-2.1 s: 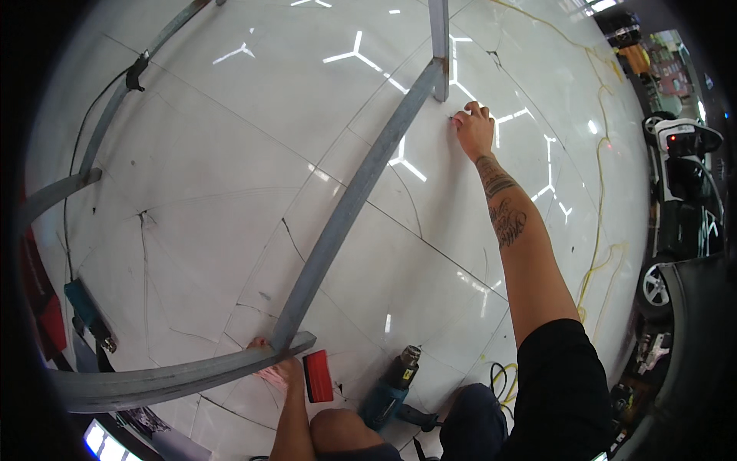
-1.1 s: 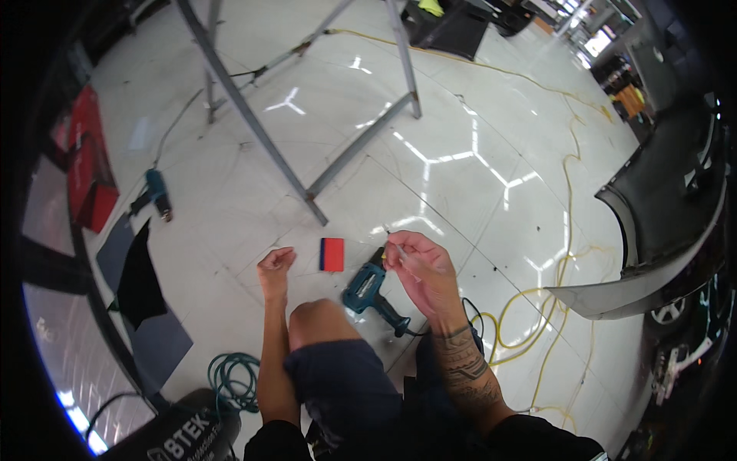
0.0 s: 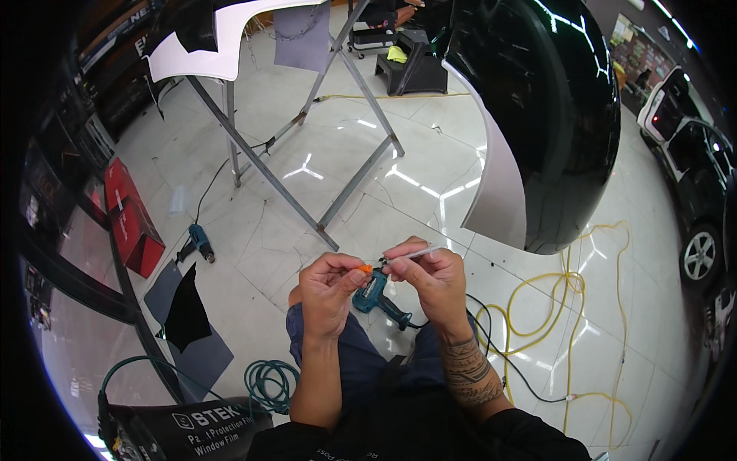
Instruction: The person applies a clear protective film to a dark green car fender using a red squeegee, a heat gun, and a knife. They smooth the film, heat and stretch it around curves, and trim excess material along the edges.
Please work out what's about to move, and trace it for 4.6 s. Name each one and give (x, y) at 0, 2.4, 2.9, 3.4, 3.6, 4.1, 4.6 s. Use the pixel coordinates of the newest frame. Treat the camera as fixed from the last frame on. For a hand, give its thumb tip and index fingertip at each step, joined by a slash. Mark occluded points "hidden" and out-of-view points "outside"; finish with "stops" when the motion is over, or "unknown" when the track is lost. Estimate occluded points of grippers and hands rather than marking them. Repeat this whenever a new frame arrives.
teal Makita heat gun: (372, 294) (465, 278) (539, 328) (489, 315) (498, 315) (606, 309) (714, 216)
right hand: (395, 263)/(386, 254) (468, 300)/(478, 294) (524, 350)/(533, 347) (487, 336)/(498, 324) (493, 337)/(504, 323) (587, 326)/(578, 327) (680, 326)/(663, 240)

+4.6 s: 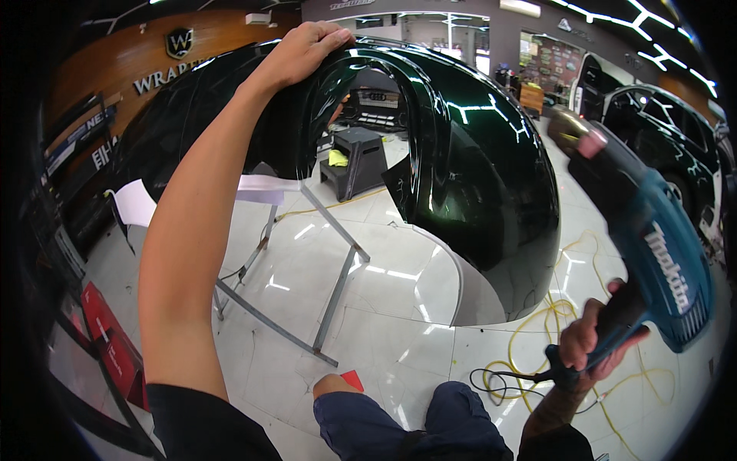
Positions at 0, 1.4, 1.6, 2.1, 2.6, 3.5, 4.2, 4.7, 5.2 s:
teal Makita heat gun: (651, 248) (620, 214) (644, 238) (647, 243) (651, 258) (522, 353) (475, 348) (475, 348) (471, 352)
left hand: (347, 35)/(347, 38) (363, 69)/(354, 46) (366, 70)/(350, 46) (379, 86)/(346, 45) (362, 75)/(348, 45) (303, 54)/(305, 37) (300, 95)/(292, 58) (325, 74)/(326, 46) (271, 120)/(283, 79)
right hand: (649, 326)/(613, 280) (604, 324)/(588, 250) (621, 336)/(618, 265) (626, 333)/(624, 273) (632, 341)/(630, 289) (513, 376)/(519, 365) (507, 339)/(508, 337) (584, 258)/(581, 252) (485, 372)/(493, 368)

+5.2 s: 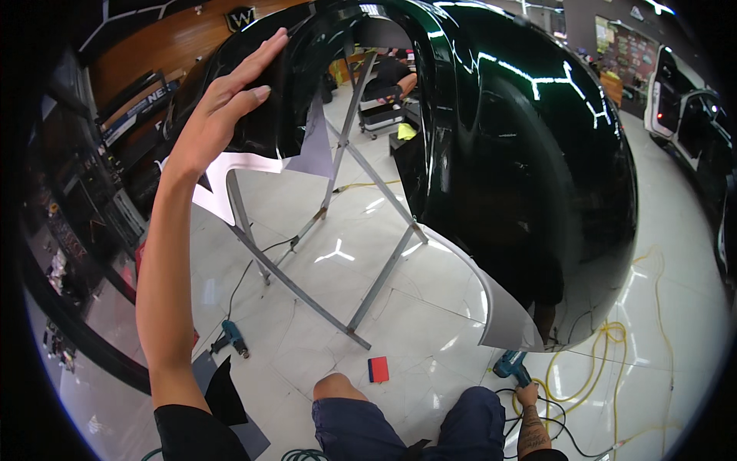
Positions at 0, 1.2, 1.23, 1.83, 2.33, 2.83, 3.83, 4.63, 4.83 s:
teal Makita heat gun: (510, 364) (516, 362) (516, 362) (516, 362) (516, 362) (516, 362) (516, 362) (681, 351) hidden
red squeegee with blue felt edge: (378, 369) (378, 369) (378, 369) (378, 369) (378, 369) (378, 369) (385, 374) (297, 362) (300, 329)
left hand: (267, 85)/(286, 41) (318, 103)/(329, 98) (317, 106)/(329, 100) (326, 111)/(334, 102) (334, 154)/(347, 107) (356, 358)/(357, 358) (383, 388)/(383, 368) (297, 366)/(296, 348) (301, 332)/(305, 310)
right hand: (519, 389)/(528, 385) (465, 218)/(486, 109) (462, 217)/(482, 109) (434, 184)/(444, 70) (404, 129)/(403, 44) (465, 405)/(461, 386) (512, 389)/(530, 377) (664, 383)/(647, 370) unknown

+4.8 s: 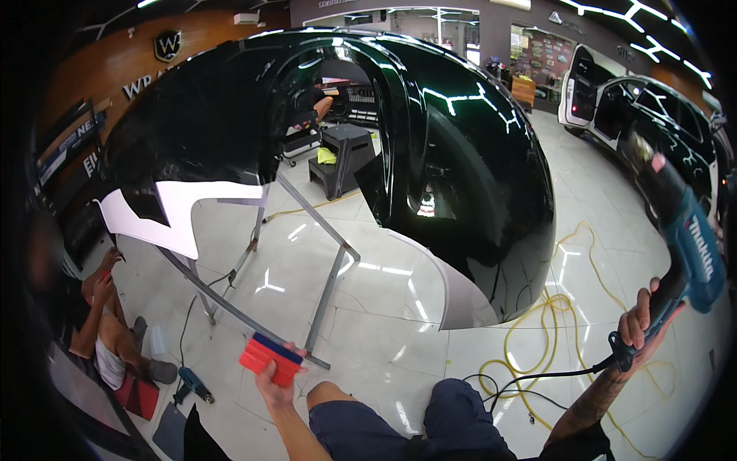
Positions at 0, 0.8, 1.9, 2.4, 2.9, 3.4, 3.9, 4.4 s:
teal Makita heat gun: (689, 248) (607, 192) (557, 140) (649, 207) (459, 363) (408, 342) hidden hidden
red squeegee with blue felt edge: (271, 358) (219, 23) (188, 49) (194, 56) (192, 68) (189, 80) (256, 42) (349, 30)
left hand: (271, 361)/(268, 340) (237, 23)/(247, 1) (190, 40)/(203, 28) (161, 50)/(188, 40) unknown
right hand: (679, 299)/(656, 283) (639, 300)/(556, 288) (624, 222)/(540, 231) (659, 275)/(641, 241) (473, 376)/(477, 360) (313, 351)/(301, 343) (284, 82)/(292, 87) (290, 84)/(291, 94)

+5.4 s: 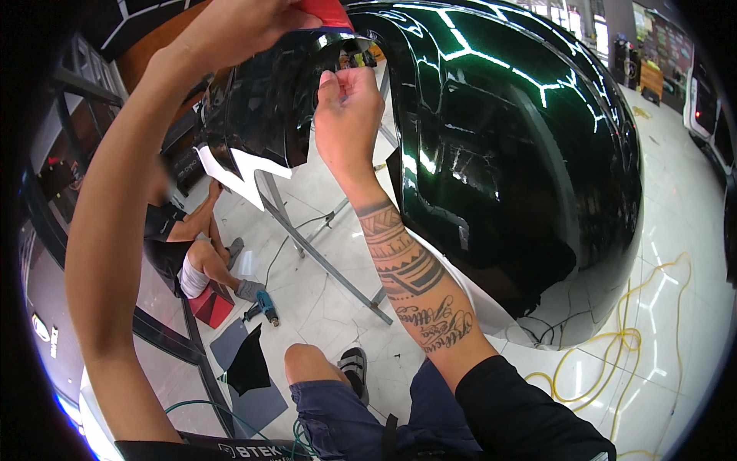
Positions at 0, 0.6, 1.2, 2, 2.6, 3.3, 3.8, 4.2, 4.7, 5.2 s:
red squeegee with blue felt edge: (326, 15) (324, 72) (257, 110) (260, 130) (293, 130) (299, 100) (300, 70) (288, 345) (279, 379) (279, 379)
left hand: (309, 20)/(334, 7) (286, 70)/(322, 45) (260, 102)/(253, 100) (268, 102)/(263, 105) (290, 104)/(276, 103) (297, 77)/(283, 70) (307, 48)/(286, 38) (298, 342)/(282, 309) (322, 319)/(315, 296) (324, 147)/(330, 152)
right hand: (325, 72)/(334, 78) (327, 72)/(332, 78) (337, 69)/(332, 73) (305, 110)/(304, 125) (305, 113)/(300, 123) (317, 123)/(302, 108) (323, 140)/(322, 117) (491, 417)/(466, 413) (521, 358)/(523, 333) (459, 43)/(433, 26)

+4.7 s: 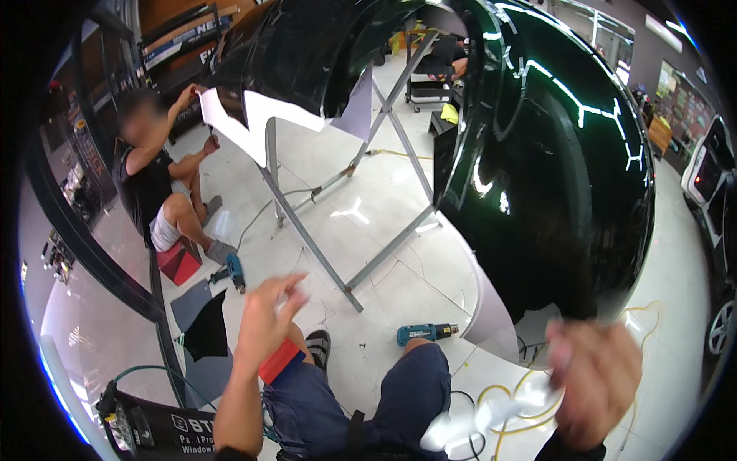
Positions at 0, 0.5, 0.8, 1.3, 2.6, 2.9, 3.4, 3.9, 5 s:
slim silver utility knife: hidden (497, 14) outside outside hidden hidden (428, 40) (427, 43) (427, 56)
strip of excess dark green wrap film: hidden (363, 99) (355, 95) (361, 98) hidden hidden (380, 85) (377, 85) (380, 94)
left hand: (310, 295)/(307, 269) (367, 104)/(368, 112) (356, 101)/(361, 114) (358, 105)/(367, 116) (367, 7)/outside (390, 147)/(380, 140) (357, 113)/(360, 114) (361, 110)/(363, 118) (361, 119)/(367, 126)
right hand: (562, 368)/(572, 342) (564, 48)/(540, 22) outside outside outside outside (412, 58)/(407, 51) (412, 58)/(409, 51) (408, 69)/(418, 64)

